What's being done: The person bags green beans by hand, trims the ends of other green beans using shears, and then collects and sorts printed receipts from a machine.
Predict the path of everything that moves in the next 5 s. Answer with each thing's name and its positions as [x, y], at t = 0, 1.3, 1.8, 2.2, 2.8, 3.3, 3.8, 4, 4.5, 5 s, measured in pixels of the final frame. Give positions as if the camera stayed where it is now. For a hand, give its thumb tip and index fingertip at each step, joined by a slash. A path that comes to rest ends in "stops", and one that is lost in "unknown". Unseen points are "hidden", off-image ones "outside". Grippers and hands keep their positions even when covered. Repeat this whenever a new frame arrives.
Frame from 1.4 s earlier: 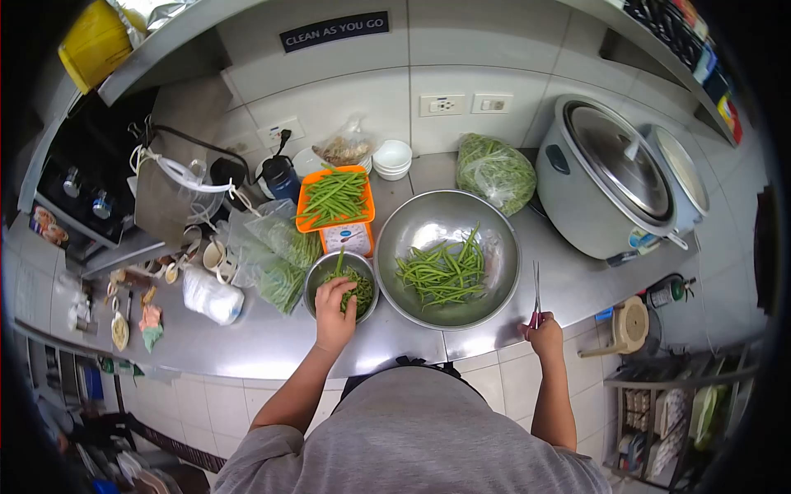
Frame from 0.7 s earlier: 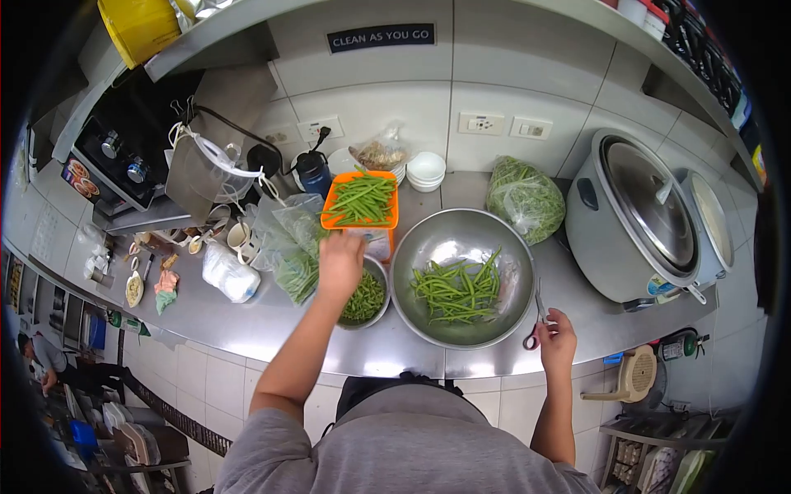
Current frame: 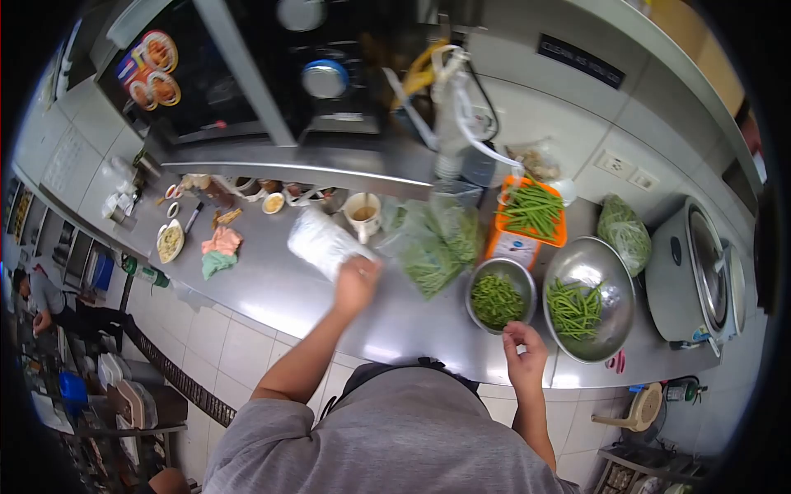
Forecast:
white pack of plastic bags: [329, 245] [329, 262] [298, 251] stops
clear plastic bag: hidden hidden [401, 293] [290, 240] [405, 342] [481, 332] [408, 297] [423, 302] [440, 314] [458, 327]
clear plastic bag: hidden hidden [409, 291] [416, 307] [418, 273] stops
large handful of green beans: [533, 209] [533, 209] [533, 209] [533, 209] [533, 209] [533, 209] [524, 211] [522, 215] [538, 192] [544, 247]
left hand: [377, 260]/[371, 270] [289, 246]/[292, 241] [349, 281]/[351, 264] [264, 248]/[261, 245] [401, 317]/[400, 310] [451, 336]/[449, 327] [399, 305]/[396, 291] [411, 289]/[409, 274] [416, 321]/[427, 317] [439, 334]/[446, 311]
right hand: [506, 335]/[511, 323] [369, 281]/[374, 288] [466, 298]/[461, 306] [450, 318]/[453, 321] [429, 326]/[421, 307] [532, 263]/[544, 222] [529, 230]/[531, 180] [534, 226]/[529, 190] [545, 203]/[545, 175] [529, 259]/[528, 230]

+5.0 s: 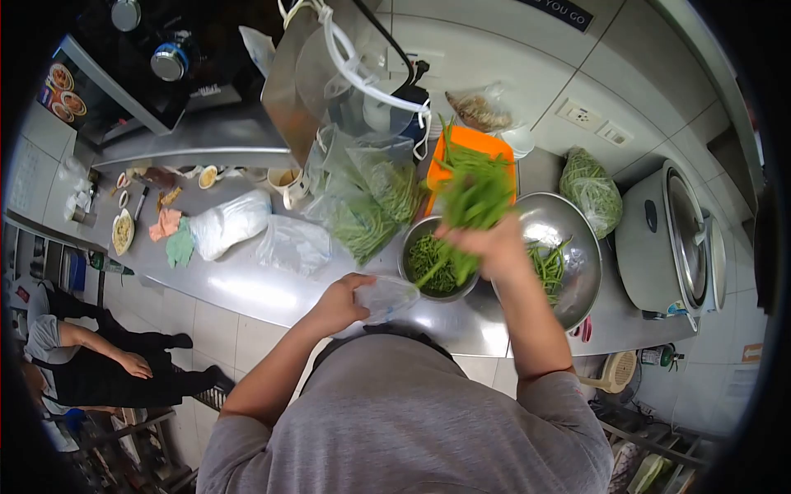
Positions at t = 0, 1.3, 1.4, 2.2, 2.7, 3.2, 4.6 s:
clear plastic bag: [386, 298] [362, 311] [361, 311] [360, 294] [345, 304] [352, 306] [341, 269]
large handful of green beans: [472, 210] [370, 302] [369, 299] [364, 302] [352, 308] [361, 315] [343, 268]
left hand: [365, 307]/[371, 281] [356, 291]/[359, 286] [353, 290]/[356, 285] [340, 285]/[334, 274] [308, 280]/[309, 277] [364, 282]/[359, 279] [361, 306]/[359, 296]
right hand: [448, 227]/[450, 189] [367, 316]/[375, 294] [367, 310]/[376, 292] [361, 281]/[357, 277] [358, 296]/[357, 290] [360, 299]/[358, 289] [351, 279]/[347, 277]

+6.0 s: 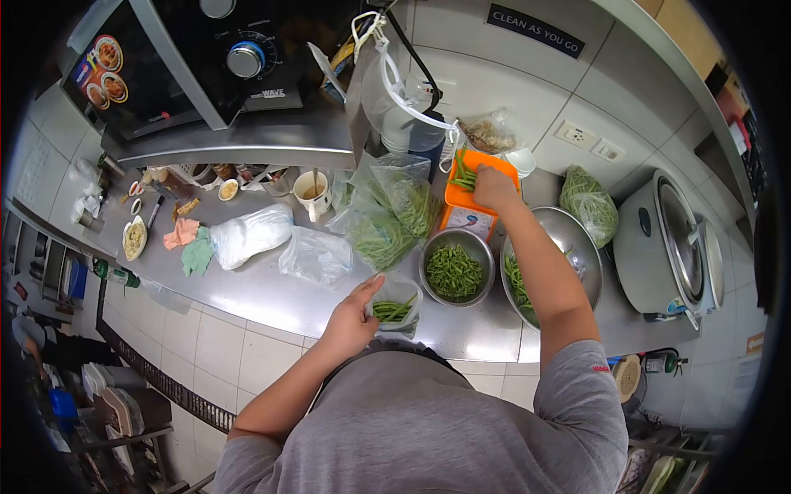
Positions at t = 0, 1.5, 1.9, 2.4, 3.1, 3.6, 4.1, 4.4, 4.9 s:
clear plastic bag: [394, 308] [392, 324] [398, 308] [399, 312] [382, 288] [402, 299] [396, 287] stops
large handful of green beans: [393, 311] hidden [396, 314] [398, 319] [379, 294] [399, 300] stops
small handful of green beans: [467, 177] [389, 316] [390, 302] [400, 310] hidden hidden hidden hidden hidden
left hand: [370, 317]/[379, 276] [373, 319]/[398, 287] [364, 308]/[378, 271] [368, 306]/[391, 261] [362, 303]/[377, 254] [376, 300]/[397, 249] [370, 293]/[381, 245] [370, 298]/[383, 248] [367, 297]/[377, 245]
right hand: [481, 186]/[482, 172] [403, 324]/[404, 324] [403, 285]/[396, 265] [489, 176]/[491, 176] [438, 194]/[440, 186] [464, 168]/[467, 171] [432, 209]/[435, 197] [462, 205]/[453, 189] [480, 207]/[481, 194]

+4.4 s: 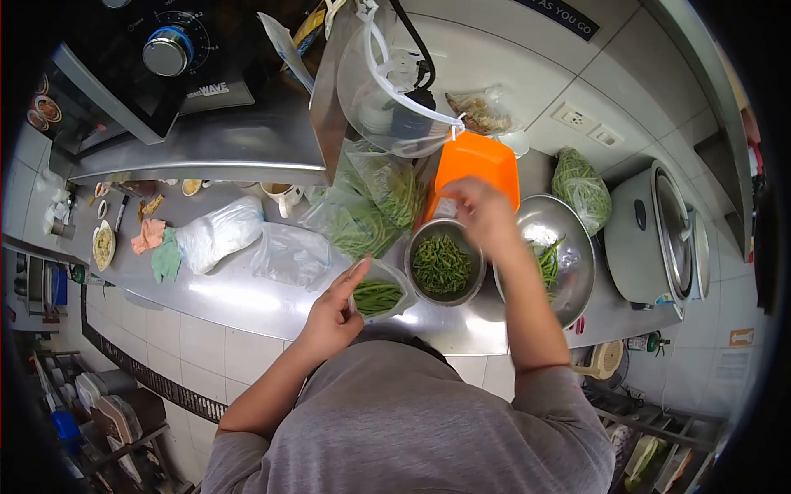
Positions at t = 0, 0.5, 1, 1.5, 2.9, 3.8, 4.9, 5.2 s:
pink-handled shears: [578, 325] [578, 325] [578, 325] [578, 325] [578, 325] [574, 316] [587, 271] [589, 254]
clear plastic bag: [379, 291] [383, 290] [378, 299] [375, 292] [371, 223] stops
clear plastic bag: [290, 254] [290, 254] [290, 254] [290, 254] [287, 246] [329, 274] stops
large handful of green beans: [377, 296] [380, 295] [377, 303] [373, 295] [372, 238] stops
left hand: [355, 315]/[366, 259] [352, 314]/[359, 257] [342, 325]/[362, 275] [347, 313]/[363, 264] [270, 277]/[259, 271] [524, 286]/[537, 261] [573, 274]/[555, 271] [560, 275]/[553, 254]
right hand: [458, 206]/[447, 188] [477, 208]/[479, 193] [404, 167]/[411, 167] [379, 306]/[381, 300] [405, 425]/[395, 408] [573, 327]/[580, 318] [587, 278]/[587, 263] [585, 254]/[592, 242]

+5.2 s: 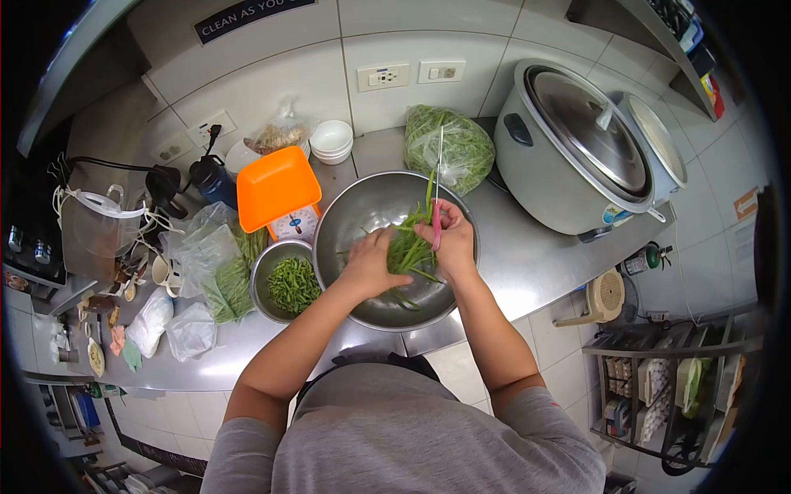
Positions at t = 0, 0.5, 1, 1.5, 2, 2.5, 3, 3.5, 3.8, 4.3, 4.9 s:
pink-handled shears: [436, 215] [453, 226] [430, 238] [420, 248] [417, 234] [425, 231] [422, 235] [426, 228] [451, 215] [417, 229] [430, 270]
small bunch of green beans: hidden hidden [402, 233] [398, 241] [394, 249] [400, 254] [396, 250] [389, 254] [362, 259] [390, 269] [332, 253]
left hand: [405, 256]/[388, 237] [384, 249]/[381, 251] [389, 253]/[393, 253] [339, 253]/[333, 254] [385, 267]/[383, 275] [386, 286]/[375, 290] [396, 281]/[385, 275] [389, 272]/[388, 274] [367, 257]/[373, 258] [399, 268]/[403, 271] [344, 243]/[352, 243]
right hand: [413, 220]/[429, 200] [430, 234]/[450, 211] [411, 248]/[424, 218] [406, 265]/[409, 252] [396, 255]/[404, 237] [403, 248]/[414, 228] [399, 250]/[410, 232] [402, 245]/[415, 222] [429, 235]/[438, 212] [401, 253]/[407, 230] [436, 278]/[422, 279]

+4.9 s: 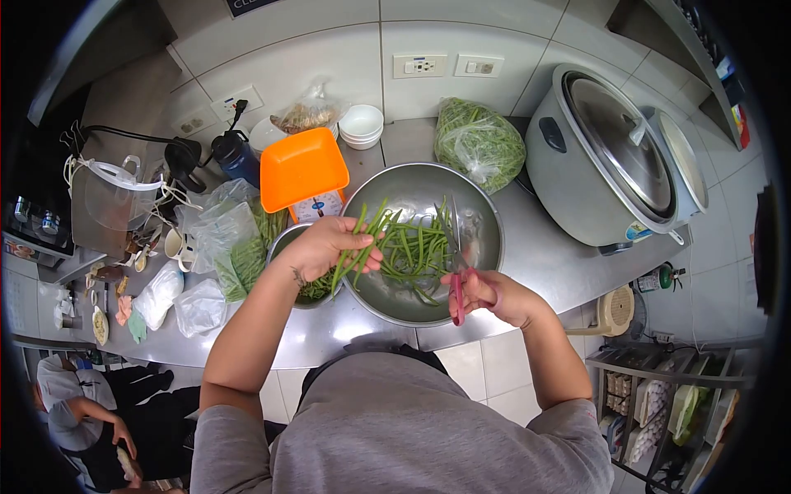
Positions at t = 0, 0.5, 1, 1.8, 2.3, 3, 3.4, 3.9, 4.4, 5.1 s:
pink-handled shears: [457, 269] [398, 307] [340, 319] [339, 318] [339, 313] [323, 311] [400, 307] [508, 302] [510, 288] [468, 204]
small bunch of green beans: [358, 243] [332, 272] [296, 301] [295, 297] [271, 265] [274, 273] [311, 166] [306, 170] stops
left hand: [371, 233]/[379, 234] [337, 266]/[346, 265] [292, 305]/[296, 306] [309, 298]/[310, 298] [285, 254]/[292, 254] [266, 263]/[267, 259] [321, 162]/[307, 143] [453, 261]/[422, 212] [439, 256]/[431, 227] [422, 259]/[412, 243]
right hand: [464, 279]/[446, 277] [395, 328]/[396, 327] [331, 338]/[343, 329] [333, 338]/[343, 332] [332, 333]/[336, 326] [309, 326]/[320, 325] [381, 348]/[385, 314] [491, 336]/[483, 303] [475, 310]/[487, 286] [439, 220]/[456, 196]

